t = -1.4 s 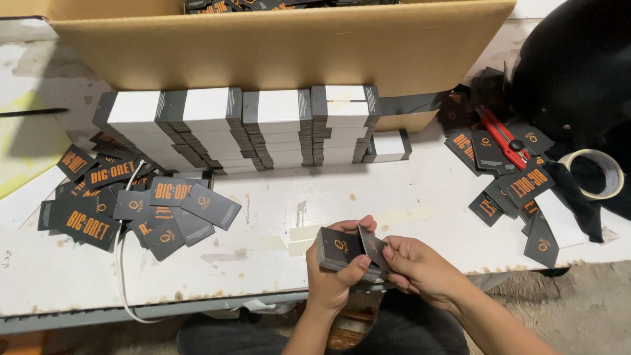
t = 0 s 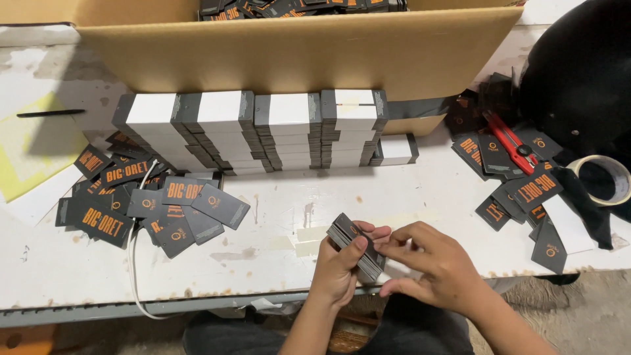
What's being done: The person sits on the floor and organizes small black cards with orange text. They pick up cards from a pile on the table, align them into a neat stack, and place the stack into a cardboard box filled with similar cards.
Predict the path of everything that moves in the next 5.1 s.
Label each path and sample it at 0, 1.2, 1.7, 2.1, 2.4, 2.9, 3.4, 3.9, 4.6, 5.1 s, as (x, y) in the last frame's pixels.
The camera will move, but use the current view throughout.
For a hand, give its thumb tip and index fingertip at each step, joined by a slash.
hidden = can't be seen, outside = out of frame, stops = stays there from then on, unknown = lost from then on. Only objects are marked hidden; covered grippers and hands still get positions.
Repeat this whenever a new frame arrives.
stack of black cards: (355, 248) (378, 264) (372, 267) (372, 267) (361, 273) (264, 324) (254, 317) (347, 275) (424, 262) (419, 259)
black card with orange logo: hidden hidden hidden hidden (372, 249) (279, 247) (155, 194) stops
left hand: (365, 239)/(372, 229) (398, 268)/(400, 250) (395, 266)/(394, 251) (394, 268)/(397, 249) (384, 269)/(396, 261) (268, 302)/(302, 294) (257, 304)/(281, 285) (365, 258)/(369, 253) (434, 253)/(440, 249) (432, 264)/(434, 248)
right hand: (381, 296)/(378, 247) (378, 310)/(365, 218) (362, 305)/(352, 233) (382, 323)/(358, 223) (373, 253)/(360, 229) (285, 238)/(285, 231) (190, 273)/(178, 238) (341, 244)/(329, 236) (410, 306)/(413, 210) (402, 293)/(410, 207)

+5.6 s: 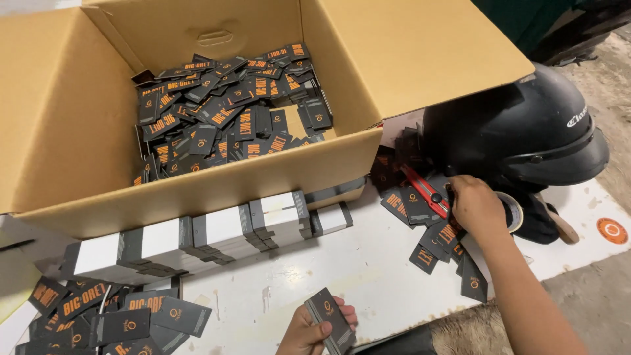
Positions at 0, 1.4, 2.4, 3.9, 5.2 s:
stack of black cards: (330, 321) (317, 322) (319, 325) (335, 338) (314, 326)
black card with orange logo: hidden (377, 257) (380, 258) (380, 258) (346, 299)
left hand: (331, 323)/(342, 303) (312, 319)/(330, 300) (333, 331)/(335, 304) (350, 344)/(346, 321) (328, 334)/(327, 301)
right hand: (452, 191)/(447, 183) (395, 268)/(382, 256) (336, 353)/(335, 324) outside/(349, 333) (353, 312)/(349, 304)

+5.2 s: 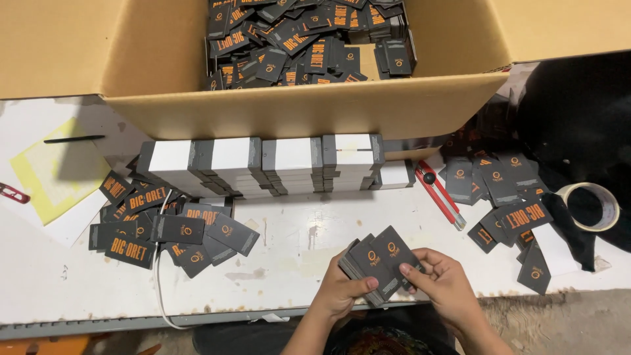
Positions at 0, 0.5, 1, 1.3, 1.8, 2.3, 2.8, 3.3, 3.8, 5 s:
stack of black cards: (363, 271) (368, 278) (369, 277) (367, 277) (371, 272) (381, 279) (383, 281) (375, 289) (371, 277) (367, 266)
black card with orange logo: (397, 254) (388, 266) (384, 268) (380, 268) (374, 261) hidden hidden hidden hidden hidden
left hand: (380, 281)/(378, 252) (383, 291)/(384, 261) (386, 289)/(384, 265) (384, 286)/(384, 258) (383, 283)/(383, 258) (399, 284)/(395, 272) (401, 289)/(396, 274) (391, 289)/(395, 265) (381, 287)/(388, 264) (377, 266)/(380, 249)
right hand: (402, 268)/(399, 260) (397, 275)/(390, 259) (394, 282)/(392, 263) (396, 274)/(390, 257) (387, 272)/(386, 269) (379, 316)/(387, 281) (370, 313)/(371, 274) (367, 315)/(379, 287) (437, 242)/(437, 222) (390, 289)/(382, 266)

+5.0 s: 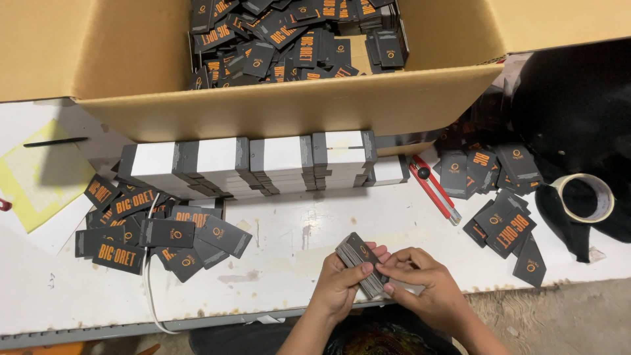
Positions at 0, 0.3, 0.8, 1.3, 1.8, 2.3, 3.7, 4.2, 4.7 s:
stack of black cards: (362, 265) (364, 266) (362, 264) (361, 265) (363, 265) (362, 265) (387, 293) (367, 276) (357, 269)
few black cards with orange logo: (518, 164) (518, 164) (518, 164) (518, 164) (517, 162) (409, 245) hidden hidden hidden
left hand: (373, 266)/(375, 247) (377, 268)/(376, 246) (376, 268)/(374, 246) (373, 263)/(374, 247) (374, 264)/(374, 246) (374, 269)/(373, 247) (395, 301)/(400, 278) (386, 289)/(388, 266) (375, 282)/(376, 256)
right hand: (386, 288)/(378, 265) (389, 287)/(377, 267) (386, 279)/(379, 264) (460, 205)/(467, 199) (509, 177)/(520, 171) (419, 265)/(425, 250) (386, 324)/(380, 260) (513, 169)/(540, 178) (513, 171)/(516, 165)

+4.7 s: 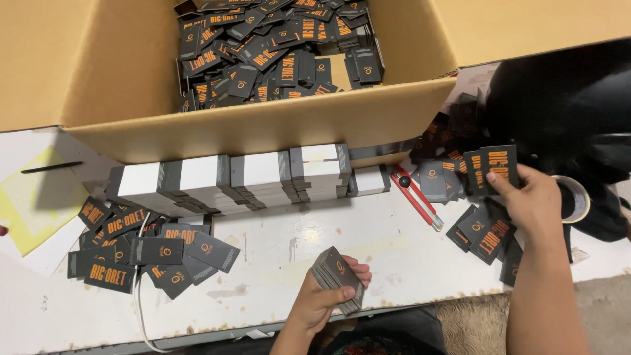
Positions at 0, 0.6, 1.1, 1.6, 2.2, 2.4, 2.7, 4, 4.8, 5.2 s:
stack of black cards: (338, 280) (337, 278) (339, 288) (341, 293) (348, 271) (348, 272) (351, 290) (356, 295) (355, 302) (355, 302)
black cards with orange text: (490, 171) (353, 262) hidden hidden hidden hidden hidden hidden hidden hidden
left hand: (355, 293)/(358, 266) (359, 284)/(354, 264) (349, 295)/(359, 271) (356, 295)/(357, 273) (353, 304)/(342, 275) (344, 301)/(339, 275) (346, 308)/(347, 281) (335, 290)/(346, 289) (345, 317)/(338, 297) (348, 317)/(340, 297)
right hand: (486, 177)/(490, 171) (367, 272)/(355, 254) outside/(350, 249) (341, 322)/(318, 261) (334, 296)/(353, 245) (346, 316)/(357, 245) (360, 302)/(349, 274) (376, 263)/(361, 264) (363, 315)/(361, 282) (365, 303)/(360, 289)

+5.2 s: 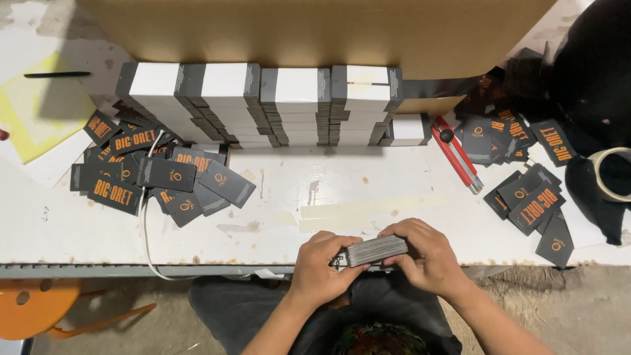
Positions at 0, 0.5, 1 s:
stack of black cards: (376, 250) (333, 244) (320, 212)
left hand: (366, 265)/(360, 243) (354, 246)/(361, 225) (332, 203)/(331, 191)
right hand: (387, 253)/(383, 237) (345, 220)/(325, 221) (317, 243)/(302, 181)

